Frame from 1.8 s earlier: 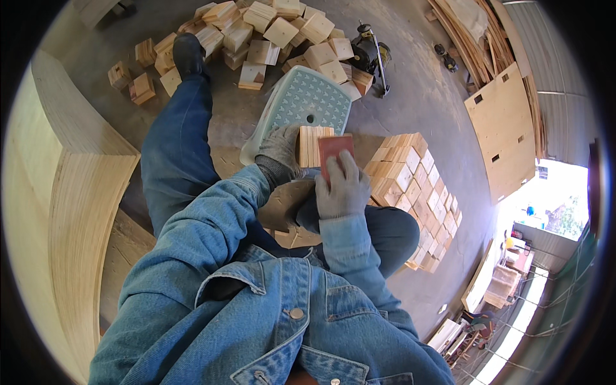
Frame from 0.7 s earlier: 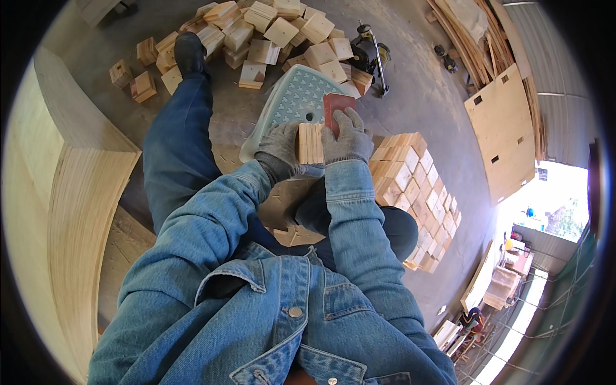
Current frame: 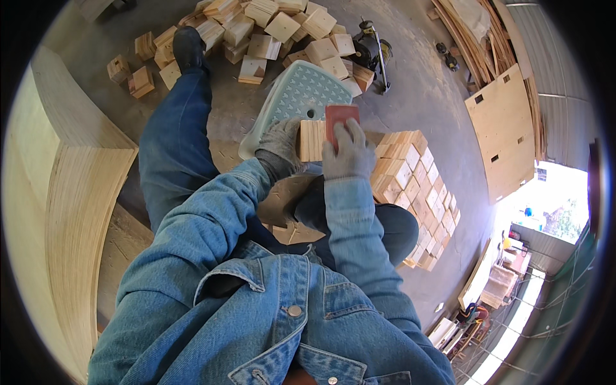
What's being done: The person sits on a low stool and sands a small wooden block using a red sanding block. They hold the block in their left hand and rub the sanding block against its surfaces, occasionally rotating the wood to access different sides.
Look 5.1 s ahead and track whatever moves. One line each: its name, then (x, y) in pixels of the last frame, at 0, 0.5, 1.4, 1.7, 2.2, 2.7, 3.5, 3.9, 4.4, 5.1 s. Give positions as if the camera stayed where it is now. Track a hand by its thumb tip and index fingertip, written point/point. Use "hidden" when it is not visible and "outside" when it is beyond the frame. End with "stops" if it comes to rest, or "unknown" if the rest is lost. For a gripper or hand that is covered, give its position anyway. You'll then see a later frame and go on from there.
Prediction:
small stack of wooden slats (wood block): (315, 141) (318, 140) (319, 140) (317, 141) (317, 139) (320, 141) (317, 141) (314, 139) (307, 133) (310, 121)
red sanding block: (343, 125) (344, 169) (346, 168) (346, 120) (339, 168) (349, 106) (341, 129) (356, 167) (340, 154) (330, 148)
left hand: (310, 161)/(301, 120) (311, 163)/(301, 119) (308, 159)/(303, 121) (316, 165)/(303, 119) (310, 160)/(303, 120) (312, 164)/(303, 120) (310, 158)/(305, 122) (306, 159)/(303, 121) (301, 141)/(285, 117) (289, 143)/(288, 115)
right hand: (328, 146)/(337, 127) (326, 190)/(339, 170) (327, 188)/(340, 169) (331, 140)/(341, 120) (323, 188)/(337, 169) (336, 126)/(346, 108) (329, 151)/(340, 130) (346, 175)/(363, 162) (334, 163)/(348, 150) (320, 161)/(333, 145)

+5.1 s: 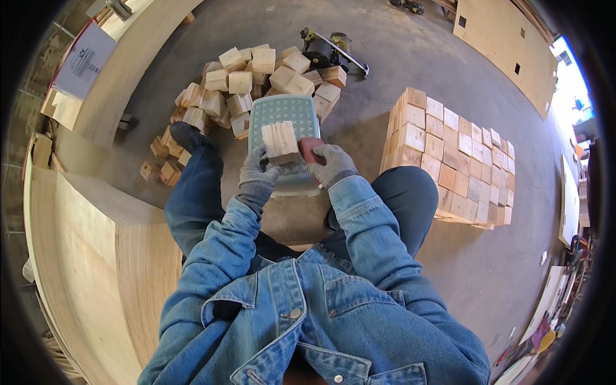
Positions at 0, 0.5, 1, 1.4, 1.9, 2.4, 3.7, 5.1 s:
small stack of wooden slats (wood block): (280, 141) (281, 147) (285, 146) (287, 147) (285, 147) (285, 150) (287, 150) (304, 147)
left hand: (277, 166)/(266, 146) (281, 172)/(269, 153) (289, 161)/(283, 155) (288, 162)/(283, 156) (285, 156)/(279, 153) (262, 155)/(258, 152) (285, 181)/(260, 141) (308, 166)/(286, 135)
right hand: (307, 168)/(316, 149) (314, 176)/(322, 159) (313, 171)/(321, 154) (312, 170)/(320, 153) (312, 170)/(320, 151) (313, 167)/(321, 150) (315, 176)/(321, 153) (300, 170)/(300, 149)

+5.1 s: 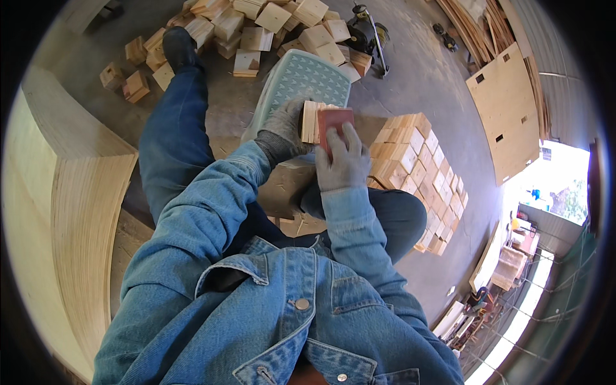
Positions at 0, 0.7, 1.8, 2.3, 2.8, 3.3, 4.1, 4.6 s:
red sanding block: (336, 130) (336, 146) (348, 102) (345, 153) (347, 92) (338, 149) (337, 149) (340, 87)
right hand: (321, 153)/(332, 132) (321, 167)/(331, 147) (334, 122)/(343, 103) (328, 176)/(339, 155) (330, 113)/(342, 94) (321, 170)/(331, 149) (320, 170)/(332, 148) (330, 108)/(338, 88)

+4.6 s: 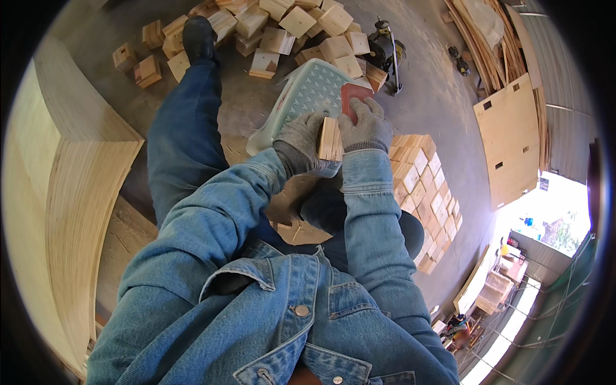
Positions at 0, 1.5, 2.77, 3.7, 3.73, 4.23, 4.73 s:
small stack of wooden slats (wood block): (332, 140) (338, 138) (339, 136) (330, 134) (330, 134) (323, 131) (317, 128)
red sanding block: (356, 102) (363, 124) (364, 159) (357, 179) (359, 180) (361, 172) (366, 172)
left hand: (331, 162)/(325, 117) (338, 159)/(329, 117) (329, 154)/(326, 113) (327, 157)/(326, 111) (327, 159)/(327, 111) (318, 124)/(319, 97) (316, 121)/(319, 103)
right hand: (344, 122)/(353, 103) (351, 143)/(361, 123) (350, 174)/(367, 158) (354, 185)/(370, 174) (355, 186)/(370, 175) (358, 179)/(370, 168) (361, 183)/(375, 169)

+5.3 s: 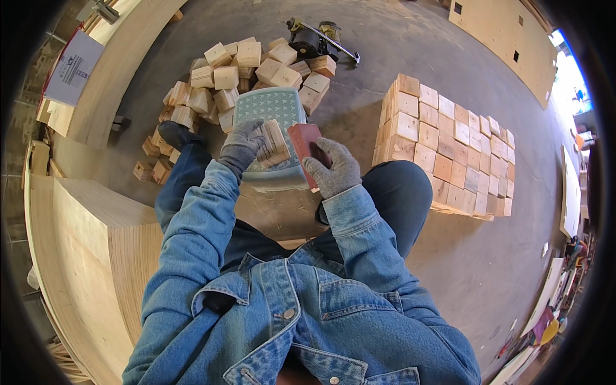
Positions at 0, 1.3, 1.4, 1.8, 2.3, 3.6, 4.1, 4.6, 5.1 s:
red sanding block: (308, 150) (303, 152) (305, 153) (304, 153) (303, 153) (319, 154) (322, 154) (323, 152) (273, 106)
left hand: (263, 138)/(260, 122) (262, 140)/(256, 123) (262, 141)/(257, 130) (262, 139)/(256, 124) (254, 137)/(240, 132) (258, 171)/(247, 141) (258, 167)/(243, 140) (271, 172)/(243, 136) (292, 160)/(266, 127)

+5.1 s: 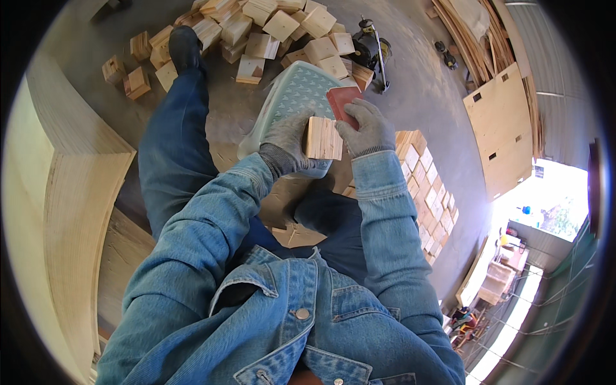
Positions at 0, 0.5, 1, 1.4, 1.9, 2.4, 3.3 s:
red sanding block: (346, 106) (341, 103) (340, 108) (347, 128) (349, 134) (349, 137) (348, 110)
right hand: (340, 127)/(349, 109) (335, 122)/(342, 106) (333, 130)/(338, 112) (335, 153)/(343, 135) (334, 156)/(346, 137) (332, 159)/(343, 139) (332, 135)/(341, 116)

